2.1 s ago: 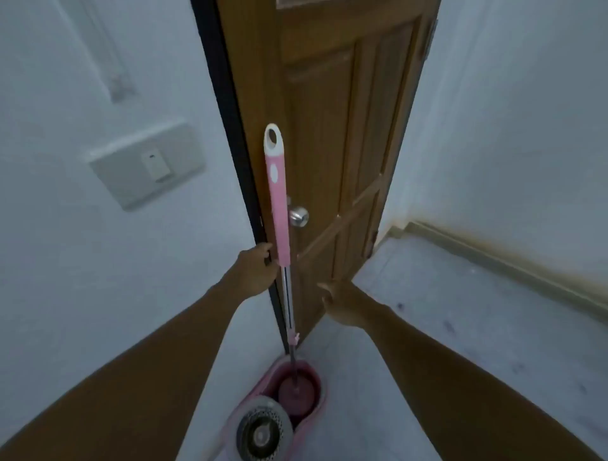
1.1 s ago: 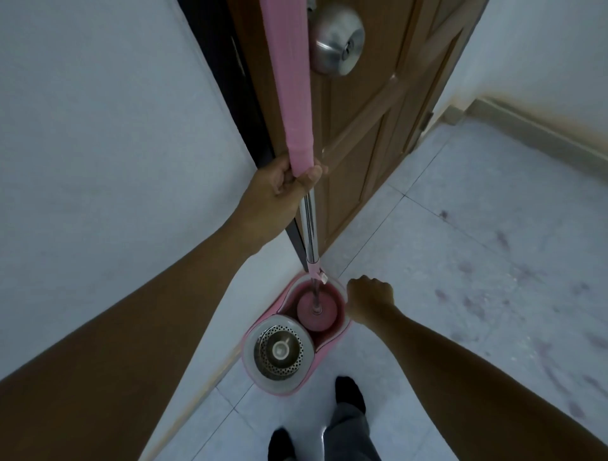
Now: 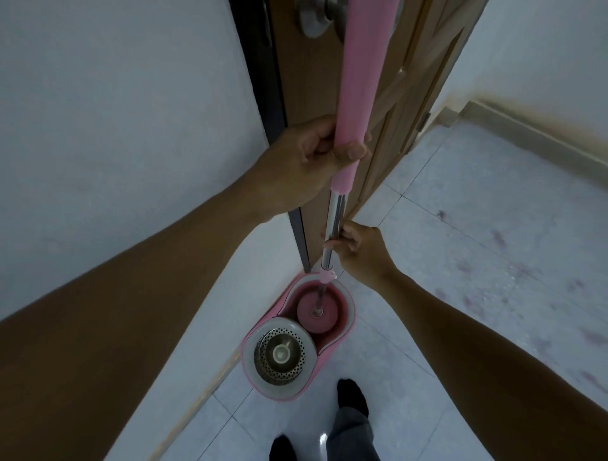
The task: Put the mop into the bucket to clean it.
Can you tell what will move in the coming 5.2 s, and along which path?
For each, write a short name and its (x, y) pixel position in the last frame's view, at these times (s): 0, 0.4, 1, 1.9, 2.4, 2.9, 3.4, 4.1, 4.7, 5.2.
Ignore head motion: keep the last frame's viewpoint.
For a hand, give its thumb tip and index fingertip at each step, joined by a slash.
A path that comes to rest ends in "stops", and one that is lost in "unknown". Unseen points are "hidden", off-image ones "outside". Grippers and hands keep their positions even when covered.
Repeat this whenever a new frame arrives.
pink-handled spin mop: (336, 207) (351, 214) (350, 224) (370, 224) (359, 223) (359, 235) (362, 238) (317, 315) (369, 303) hidden
left hand: (359, 153)/(362, 135) (381, 162)/(383, 143) (376, 185)/(374, 169) (424, 150)/(434, 102) (405, 158)/(402, 121) (397, 185)/(392, 154) (406, 184)/(400, 150) unknown
right hand: (330, 241)/(327, 237) (340, 244)/(339, 239) (339, 252)/(337, 246) (354, 249)/(350, 246) (350, 246)/(346, 244) (349, 256)/(344, 251) (347, 253)/(343, 249) (315, 299)/(311, 299) (336, 298)/(332, 283) (216, 379)/(230, 347)

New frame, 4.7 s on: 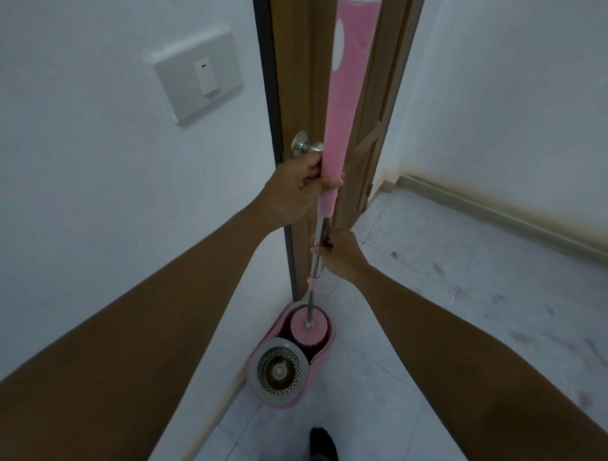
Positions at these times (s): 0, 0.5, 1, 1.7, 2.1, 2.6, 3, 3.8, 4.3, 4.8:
pink-handled spin mop: (322, 228) (288, 217) (240, 257) (230, 302) (259, 272) (280, 267) (279, 288) (279, 249) (280, 260) (279, 290)
left hand: (339, 183)/(337, 160) (293, 142)/(292, 120) (227, 182)/(232, 151) (222, 261)/(231, 233) (258, 230)/(267, 214) (288, 229)/(291, 215) (286, 259)/(288, 248) (287, 190)/(291, 175) (293, 210)/(294, 202) (290, 254)/(290, 246)
right hand: (315, 249)/(313, 244) (286, 241)/(287, 237) (244, 278)/(252, 274) (230, 309)/(243, 305) (263, 287)/(261, 283) (285, 284)/(279, 282) (281, 304)/(276, 300) (279, 267)/(279, 256) (281, 272)/(281, 268) (280, 302)/(277, 298)

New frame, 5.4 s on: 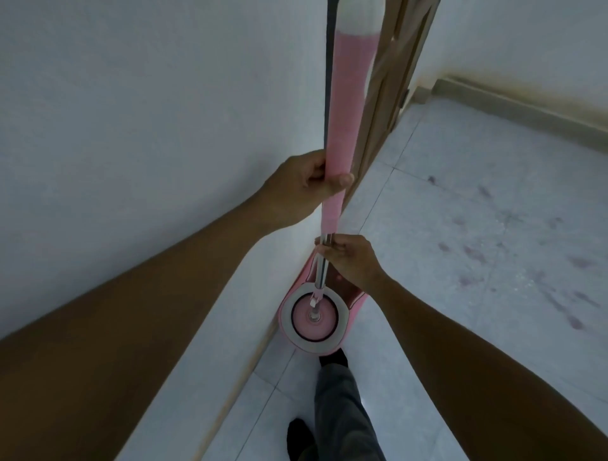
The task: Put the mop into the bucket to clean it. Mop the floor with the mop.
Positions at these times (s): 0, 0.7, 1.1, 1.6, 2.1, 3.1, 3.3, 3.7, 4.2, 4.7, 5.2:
pink-handled spin mop: (327, 238) (344, 168) (329, 202) (321, 242) (324, 214) (318, 177) (322, 178) (313, 213) (430, 287) outside outside
left hand: (350, 178)/(347, 167) (377, 42)/(371, 19) (345, 117)/(342, 103) (333, 191)/(331, 182) (347, 134)/(336, 123) (328, 17)/(337, 21) (339, 22)/(346, 29) (335, 75)/(332, 60) unknown
right hand: (317, 245)/(318, 248) (335, 190)/(330, 185) (326, 218)/(320, 215) (318, 253)/(315, 247) (318, 224)/(319, 216) (333, 276)/(326, 273) (331, 280)/(319, 272) (294, 256)/(308, 260) (358, 289)/(362, 261) outside outside

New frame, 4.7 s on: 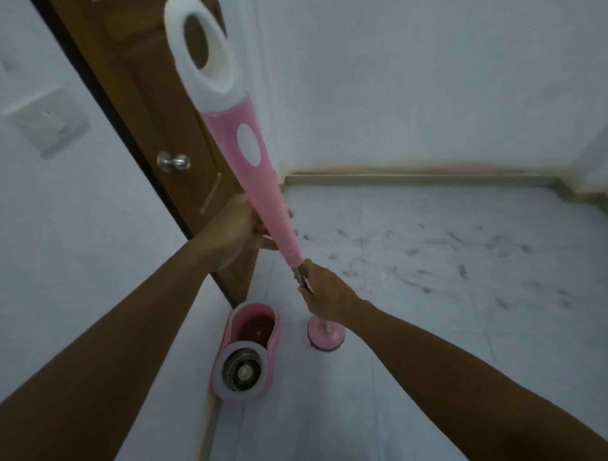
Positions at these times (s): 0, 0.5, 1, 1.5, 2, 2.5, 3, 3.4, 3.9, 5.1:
pink-handled spin mop: (298, 270) (476, 332) (560, 296) (586, 276) outside outside outside outside outside outside
left hand: (258, 199)/(276, 210) (491, 361)/(470, 356) (597, 310)/(579, 310) outside outside outside outside outside outside outside
right hand: (301, 286)/(301, 279) (471, 336)/(467, 332) (540, 302)/(542, 277) (563, 287)/(558, 277) outside outside outside outside outside unknown

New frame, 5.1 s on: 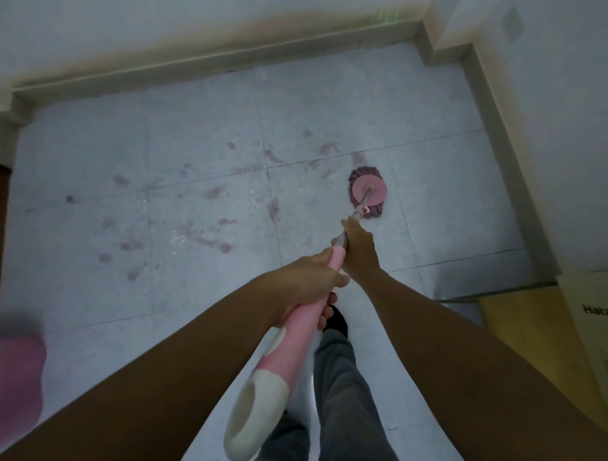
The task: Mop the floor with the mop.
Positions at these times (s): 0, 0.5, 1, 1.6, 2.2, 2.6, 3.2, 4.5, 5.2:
pink-handled spin mop: (341, 243) (358, 145) (291, 233) (225, 297) (286, 167) (267, 177) (151, 340) (210, 177) (44, 358)
left hand: (347, 273)/(336, 243) (360, 161)/(359, 155) (285, 259)/(281, 255) (197, 343)/(202, 333) (270, 176)/(275, 168) (250, 192)/(255, 180) (101, 399)/(116, 399) (183, 191)/(190, 177) outside

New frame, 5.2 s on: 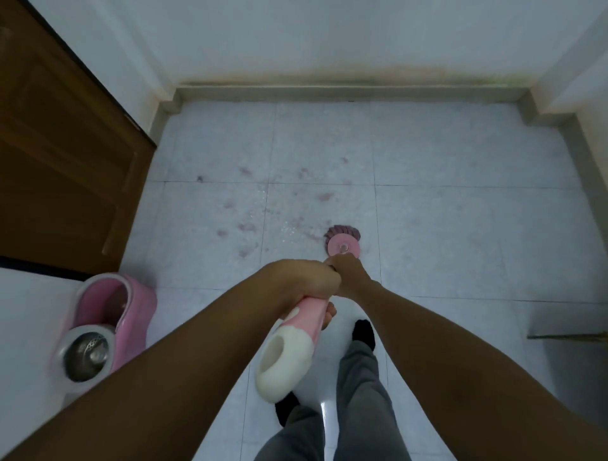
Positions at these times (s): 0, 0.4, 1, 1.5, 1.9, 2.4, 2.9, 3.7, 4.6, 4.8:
pink-handled spin mop: (331, 270) (338, 247) (349, 161) (313, 196) (249, 310) (268, 290) (347, 216) (253, 326) (225, 260) (246, 208)
left hand: (334, 290)/(330, 306) (339, 258)/(337, 261) (352, 163)/(346, 158) (313, 198)/(312, 200) (232, 340)/(229, 347) (252, 310)/(257, 295) (339, 225)/(342, 219) (225, 362)/(237, 346) (202, 280)/(209, 266) (226, 217)/(232, 208)
right hand: (333, 283)/(331, 283) (336, 248)/(336, 243) (347, 173)/(347, 160) (312, 211)/(310, 198) (263, 310)/(263, 306) (278, 289)/(278, 287) (353, 224)/(353, 216) (267, 322)/(269, 311) (240, 262)/(241, 252) (259, 214)/(259, 206)

